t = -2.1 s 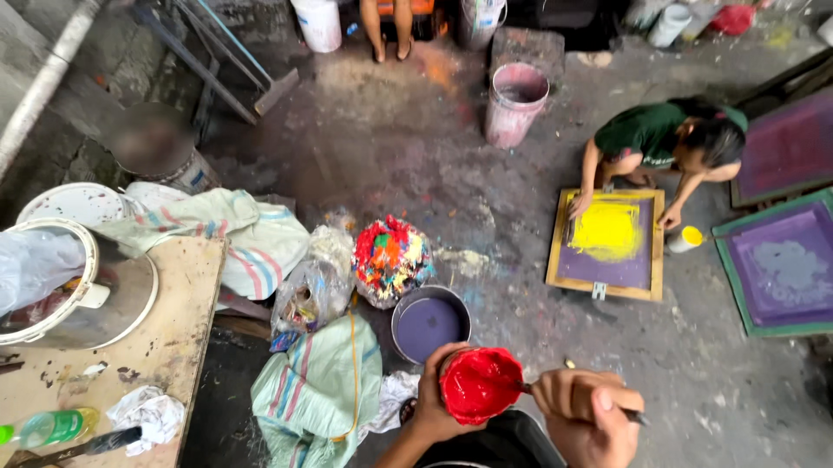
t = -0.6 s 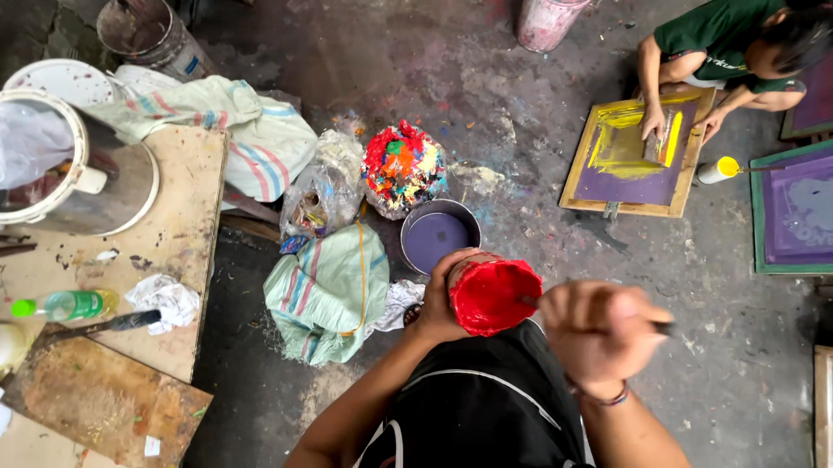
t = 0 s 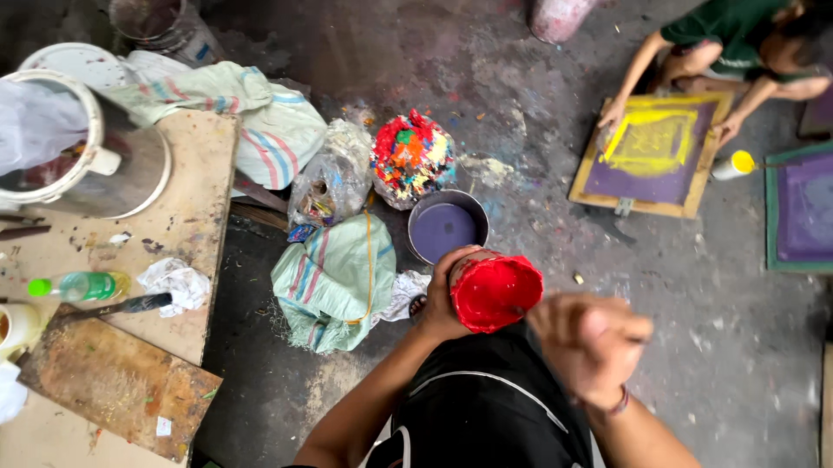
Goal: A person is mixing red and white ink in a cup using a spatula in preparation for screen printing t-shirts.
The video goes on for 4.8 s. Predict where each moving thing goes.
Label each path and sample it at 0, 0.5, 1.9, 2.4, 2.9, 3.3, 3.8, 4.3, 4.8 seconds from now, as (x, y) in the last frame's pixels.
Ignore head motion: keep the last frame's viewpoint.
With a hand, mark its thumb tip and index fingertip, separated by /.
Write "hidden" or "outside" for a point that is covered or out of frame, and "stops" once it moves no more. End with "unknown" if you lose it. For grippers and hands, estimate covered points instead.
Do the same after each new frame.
cup of red ink: (495, 291) (553, 347) outside outside outside outside outside outside outside
long metal spatula: (573, 324) (681, 419) outside outside outside outside outside outside hidden
left hand: (504, 320)/(458, 248) (553, 374)/(535, 298) outside outside outside outside outside outside outside
right hand: (577, 320)/(581, 351) (757, 454)/(704, 466) outside outside outside outside unknown

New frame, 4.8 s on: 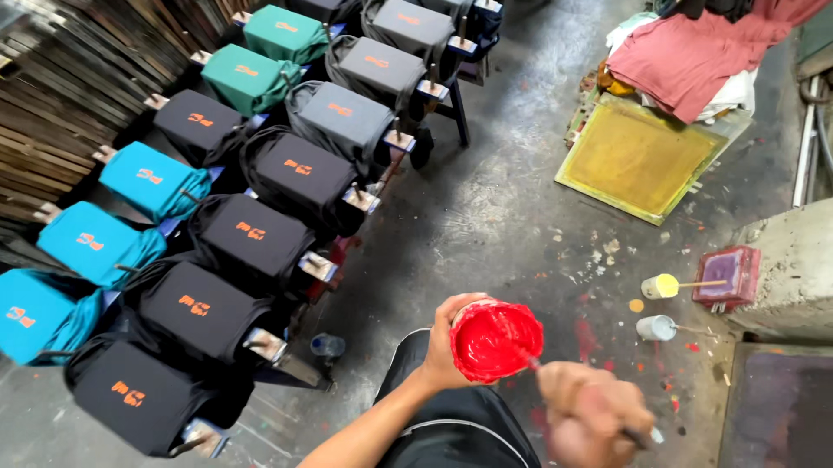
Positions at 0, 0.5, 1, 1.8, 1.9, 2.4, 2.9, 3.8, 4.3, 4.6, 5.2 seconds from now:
cup of red ink: (496, 339) (624, 213) (802, 161) outside outside (772, 213) (765, 214) (761, 220) (762, 216) (769, 218) (771, 221)
long metal spatula: (553, 377) (717, 202) outside outside outside (812, 243) (812, 243) (811, 250) (813, 246) (823, 246) (823, 249)
small red screen frame with purple mesh: (720, 277) (720, 277) (720, 277) (720, 277) (720, 277) (725, 284) (708, 282) (720, 278) (723, 256) stops
left hand: (503, 389)/(467, 302) (631, 246)/(614, 174) (792, 180)/(798, 133) outside outside (773, 209)/(760, 198) (764, 210)/(749, 203) (761, 220)/(749, 208) (759, 213)/(749, 202) (769, 220)/(756, 205) (771, 222)/(758, 208)
right hand: (612, 405)/(602, 429) (755, 200)/(739, 232) (784, 220)/outside outside (820, 239)/outside (713, 292)/(733, 297) (700, 298)/(711, 295) (716, 291)/(724, 291) (723, 266)/(737, 269) (731, 294)/(756, 290) (729, 300)/(742, 301)

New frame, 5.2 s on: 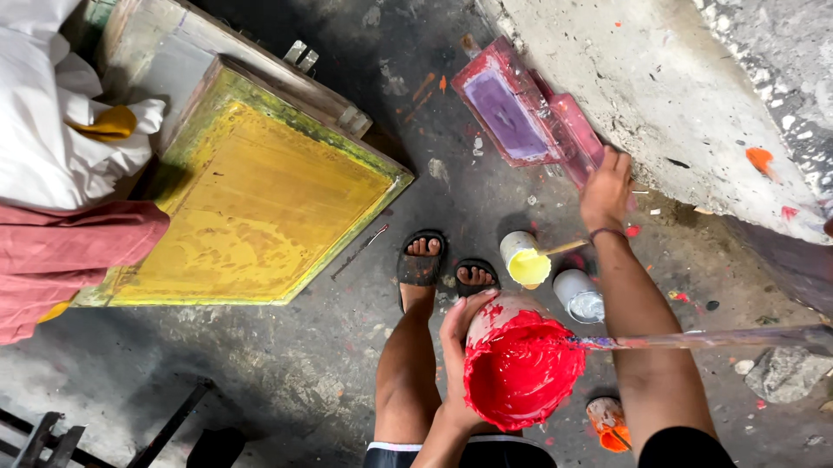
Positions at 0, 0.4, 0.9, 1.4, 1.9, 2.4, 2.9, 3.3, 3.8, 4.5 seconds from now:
cup of red ink: (522, 363) (524, 366) outside hidden hidden outside outside outside outside outside
long metal spatula: (690, 341) (700, 344) outside hidden hidden hidden outside outside outside outside
small red screen frame with pale mesh: (582, 146) (621, 175) (691, 286) outside outside outside outside outside outside outside
left hand: (527, 371)/(463, 302) (533, 377)/(461, 309) outside unknown
right hand: (590, 170)/(605, 151) (643, 216)/(660, 197) (726, 369)/(726, 347) outside outside outside outside outside outside outside

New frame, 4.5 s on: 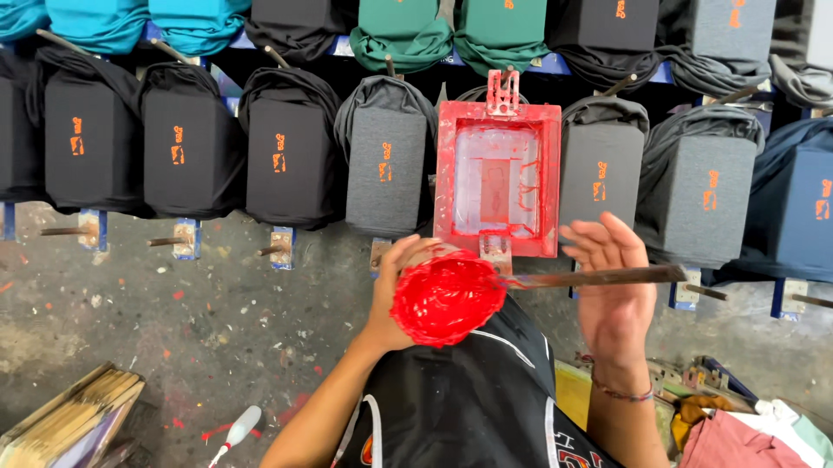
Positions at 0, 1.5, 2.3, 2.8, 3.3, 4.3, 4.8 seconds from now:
cup of red ink: (446, 296) (473, 263) (375, 292) (362, 301) (350, 282) (352, 281) (340, 286)
long metal spatula: (586, 277) (583, 285) (489, 259) (475, 278) (469, 270) (466, 270) (456, 273)
left hand: (458, 321)/(413, 233) (477, 282)/(436, 213) (403, 323)/(332, 259) (381, 319)/(318, 262) (367, 302)/(314, 239) (367, 306)/(315, 237) (359, 307)/(305, 239)
right hand: (621, 278)/(605, 218) (713, 335)/(671, 333) (555, 200)/(490, 165) (368, 206)/(396, 160) (365, 204)/(395, 159) (365, 191)/(398, 142) (376, 188)/(405, 135)

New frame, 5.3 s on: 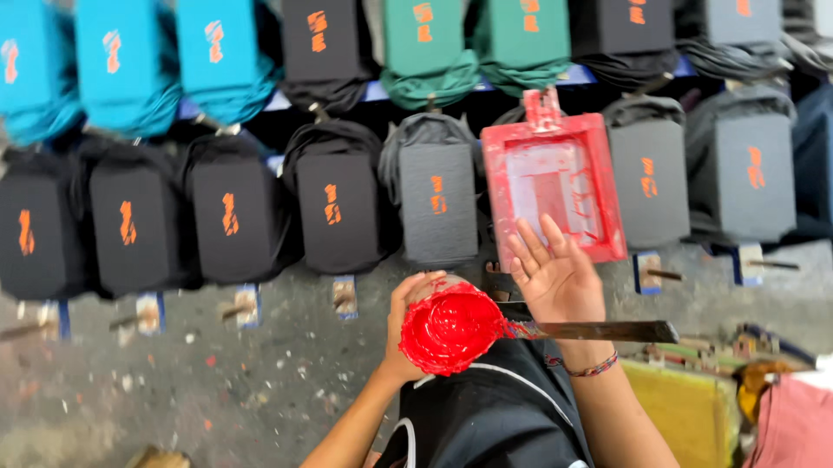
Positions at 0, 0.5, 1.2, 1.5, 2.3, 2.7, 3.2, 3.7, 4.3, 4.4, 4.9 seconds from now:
cup of red ink: (450, 326) (544, 375) outside outside outside outside outside outside outside outside outside
long metal spatula: (586, 331) (700, 418) outside outside outside outside outside outside outside outside outside
left hand: (468, 360)/(421, 278) (540, 424)/(535, 316) outside outside outside outside outside outside outside outside outside
right hand: (583, 243)/(538, 217) (687, 370)/(675, 391) outside outside outside outside outside outside outside outside outside

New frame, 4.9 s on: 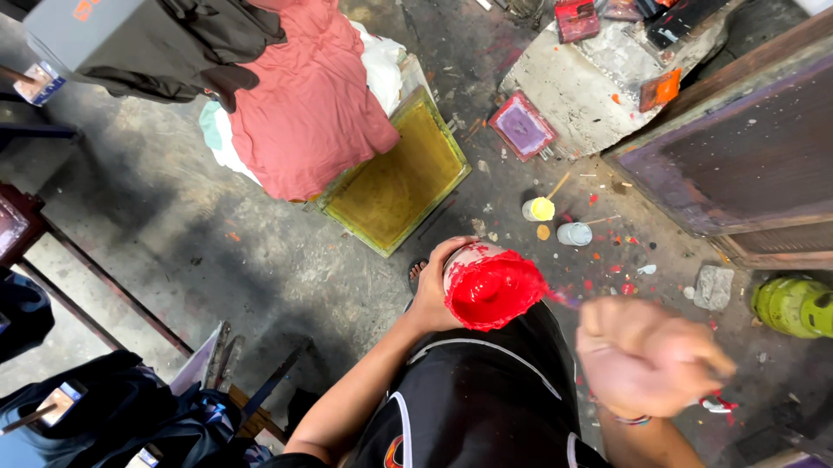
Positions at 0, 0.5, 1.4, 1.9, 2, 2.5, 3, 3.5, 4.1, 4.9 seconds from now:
cup of red ink: (493, 286) (482, 288) (495, 295) (515, 238) (518, 209) outside outside outside (504, 35) (427, 404)
long metal spatula: (599, 313) (588, 303) (595, 324) (598, 241) (617, 188) outside outside outside outside (343, 332)
red ink-stained squeegee: outside outside outside outside outside outside outside outside outside (321, 330)
left hand: (495, 320)/(464, 242) (485, 325)/(455, 247) (494, 339)/(473, 249) (512, 275)/(487, 194) (519, 248)/(492, 171) outside outside outside (526, 40)/(457, 26) (460, 384)/(400, 444)
right hand: (683, 341)/(653, 357) (685, 325)/(647, 342) (670, 343)/(647, 357) (662, 252)/(646, 260) (698, 173)/(672, 208) outside outside/(703, 4) outside outside (354, 319)/(308, 303)

